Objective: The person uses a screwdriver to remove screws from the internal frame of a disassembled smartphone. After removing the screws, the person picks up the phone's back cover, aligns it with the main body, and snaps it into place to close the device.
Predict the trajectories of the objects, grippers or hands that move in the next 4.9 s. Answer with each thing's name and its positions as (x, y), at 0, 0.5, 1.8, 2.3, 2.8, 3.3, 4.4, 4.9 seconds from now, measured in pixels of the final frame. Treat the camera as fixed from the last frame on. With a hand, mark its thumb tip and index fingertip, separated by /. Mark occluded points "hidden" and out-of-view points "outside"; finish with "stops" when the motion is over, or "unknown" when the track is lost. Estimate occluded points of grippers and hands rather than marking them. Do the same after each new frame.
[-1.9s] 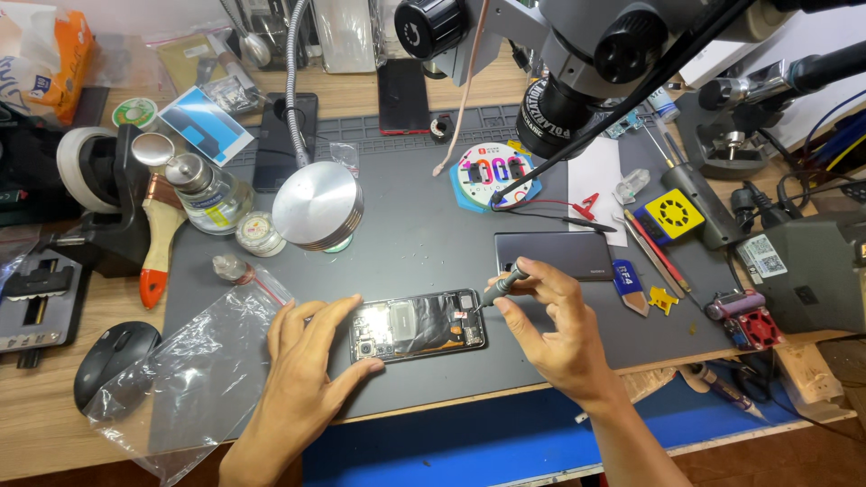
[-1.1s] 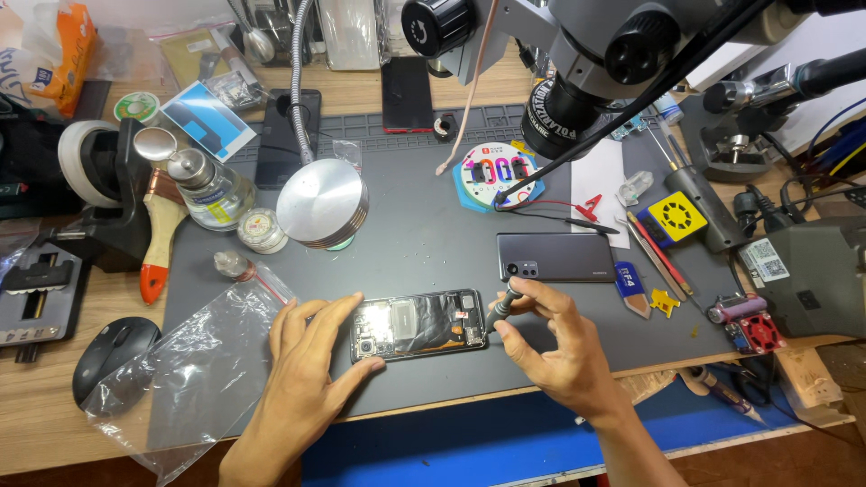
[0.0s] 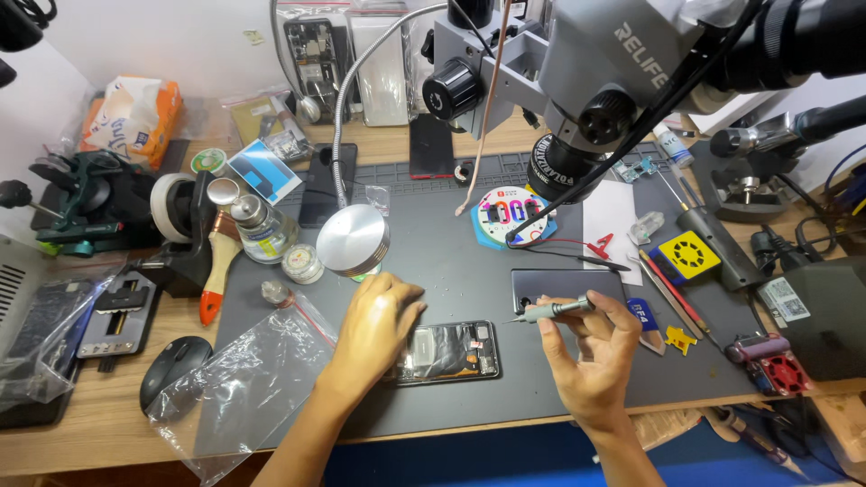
grey precision screwdriver: (555, 310) (551, 310) (558, 418) (538, 365) (507, 298) (502, 303) (483, 301) (482, 301)
left hand: (423, 303)/(420, 293) (424, 291)/(416, 293) (490, 433)/(476, 417) (480, 396)/(463, 385) (489, 379)/(492, 362) (490, 379)/(493, 364) (484, 379)/(490, 368) (484, 384)/(490, 370)
right hand: (545, 327)/(591, 299) (541, 329)/(583, 298) (555, 438)/(607, 402) (535, 387)/(580, 348) (509, 319)/(521, 278) (503, 327)/(513, 286) (495, 311)/(488, 293) (492, 315)/(486, 291)

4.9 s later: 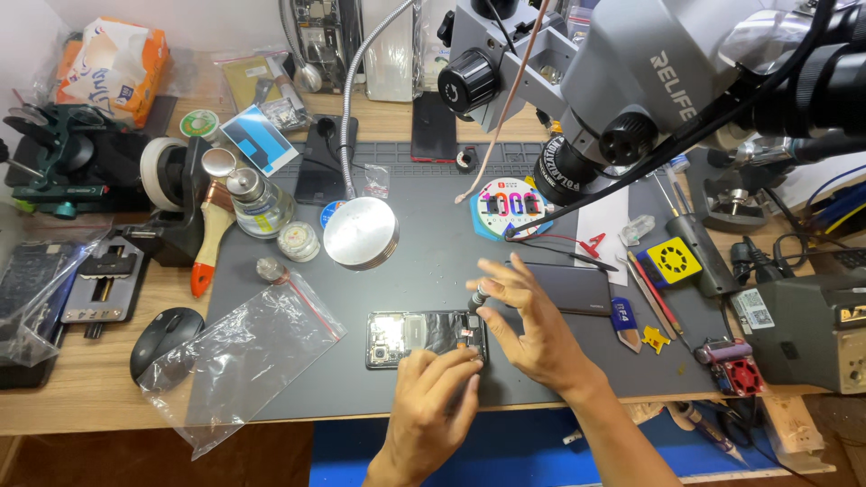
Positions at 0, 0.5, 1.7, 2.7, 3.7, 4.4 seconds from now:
grey precision screwdriver: (478, 299) (514, 292) (535, 322) (485, 343) (488, 361) (515, 351)
left hand: (473, 377)/(480, 365) (387, 283)/(385, 276) (469, 345)/(450, 335) (430, 367)/(441, 356) (412, 319)/(418, 307) (450, 281)/(442, 285)
right hand: (485, 311)/(483, 291) (510, 308)/(536, 280) (535, 335)/(580, 299) (485, 365)/(496, 327) (494, 375)/(494, 363) (511, 366)/(533, 342)

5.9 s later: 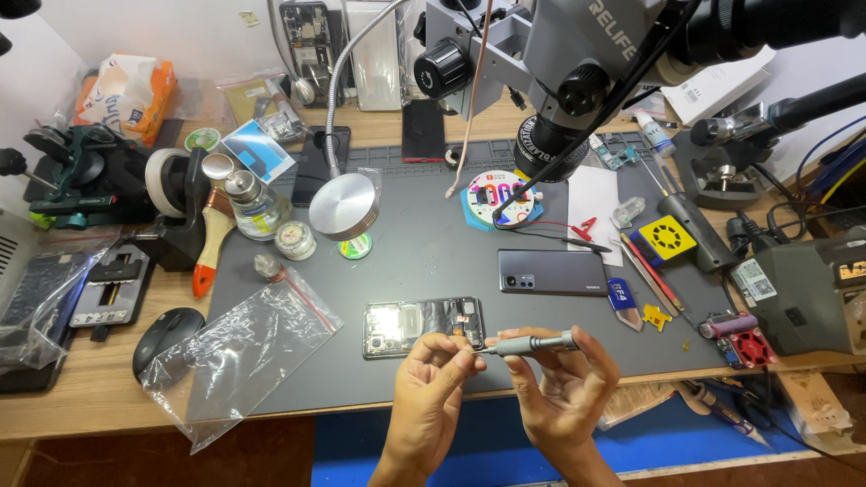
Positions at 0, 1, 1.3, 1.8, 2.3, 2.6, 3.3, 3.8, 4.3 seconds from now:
grey precision screwdriver: (528, 345) (490, 328) (490, 328) (490, 328) (493, 328) (513, 310) (505, 284) (497, 282) (487, 269)
left hand: (466, 357)/(453, 351) (375, 315)/(376, 304) (372, 289)/(377, 281) (388, 281)/(393, 267) (427, 267)/(424, 259) (439, 266)/(436, 266) (445, 283)/(447, 276) (443, 281)/(443, 267) (399, 239)/(400, 225)
right hand: (512, 363)/(572, 336) (502, 339)/(496, 320) (501, 345)/(495, 321) (507, 341)/(498, 323) (488, 343)/(503, 320) (512, 329)/(538, 290) (506, 298)/(551, 283) (491, 297)/(541, 285) (492, 278)/(501, 243)

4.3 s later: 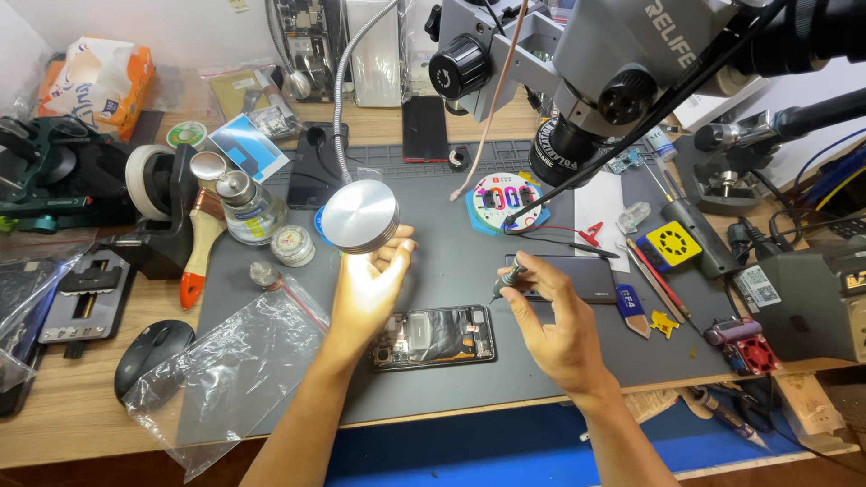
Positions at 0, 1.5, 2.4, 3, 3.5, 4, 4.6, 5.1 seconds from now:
grey precision screwdriver: (507, 280) (530, 285) (542, 285) (538, 290) (524, 288) (528, 285) (514, 295) (505, 309)
left hand: (408, 245)/(408, 230) (442, 277)/(439, 268) (468, 296)/(458, 280) (466, 294)/(458, 279) (469, 296)/(458, 281) (470, 296)/(461, 283) (449, 268)/(450, 255) (420, 260)/(422, 251)
right hand: (512, 290)/(523, 254) (529, 298)/(552, 268) (532, 301)/(592, 275) (529, 304)/(586, 284) (514, 306)/(567, 277) (520, 301)/(573, 269) (509, 317)/(535, 273) (503, 332)/(513, 292)

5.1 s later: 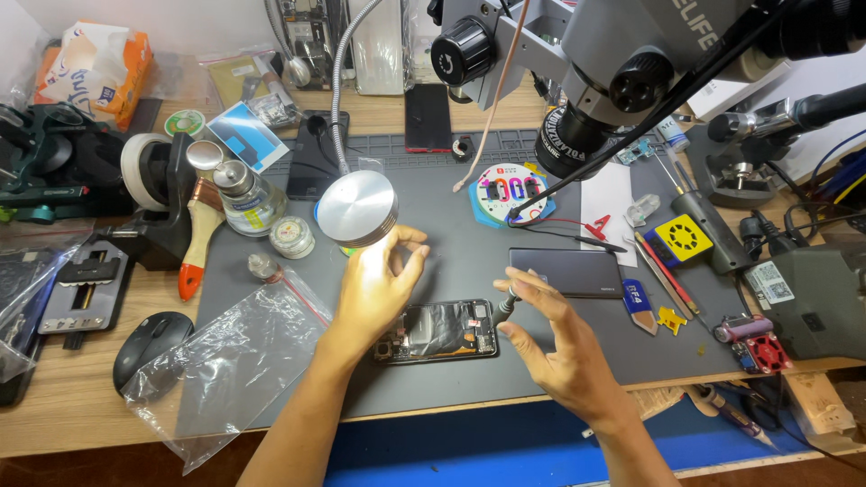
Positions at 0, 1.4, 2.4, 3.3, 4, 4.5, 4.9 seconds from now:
grey precision screwdriver: (507, 306) (530, 308) (566, 288) (538, 297) (534, 292) (504, 283) (495, 301)
left hand: (421, 254)/(423, 245) (441, 254)/(433, 255) (479, 291)/(471, 277) (473, 295)/(472, 279) (469, 287)/(462, 272) (419, 239)/(425, 230) (398, 255)/(396, 259)
right hand: (505, 329)/(516, 288) (534, 326)/(552, 296) (555, 307)/(618, 272) (526, 311)/(592, 292) (520, 302)/(587, 292) (500, 309)/(522, 264) (490, 324)/(506, 283)

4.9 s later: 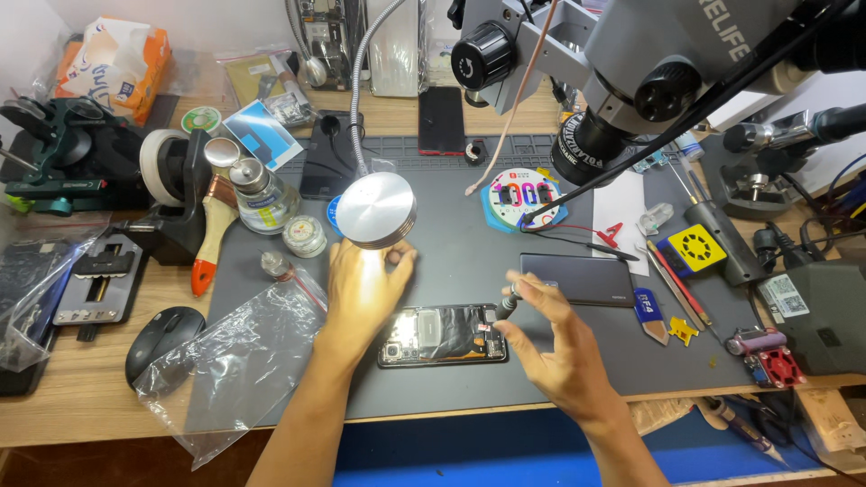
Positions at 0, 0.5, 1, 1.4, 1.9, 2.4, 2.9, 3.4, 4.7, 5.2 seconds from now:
grey precision screwdriver: (507, 306) (514, 310) (544, 296) (538, 283) (530, 282) (530, 275) (526, 270) (519, 281) (434, 313) (424, 318)
left hand: (410, 256)/(408, 260) (408, 285)/(414, 291) (458, 288)/(451, 274) (462, 289)/(456, 274) (463, 288)/(459, 276) (464, 285)/(459, 272) (477, 294)/(474, 262) (363, 341)/(374, 308) (387, 364)/(396, 344) (384, 366)/(396, 345)
right hand: (501, 328)/(520, 288) (524, 326)/(526, 301) (547, 311)/(589, 280) (538, 298)/(594, 278) (533, 295)/(587, 275) (533, 290)/(587, 267) (523, 281)/(578, 250) (513, 297)/(559, 269) (438, 329)/(447, 300) (441, 328)/(433, 311)

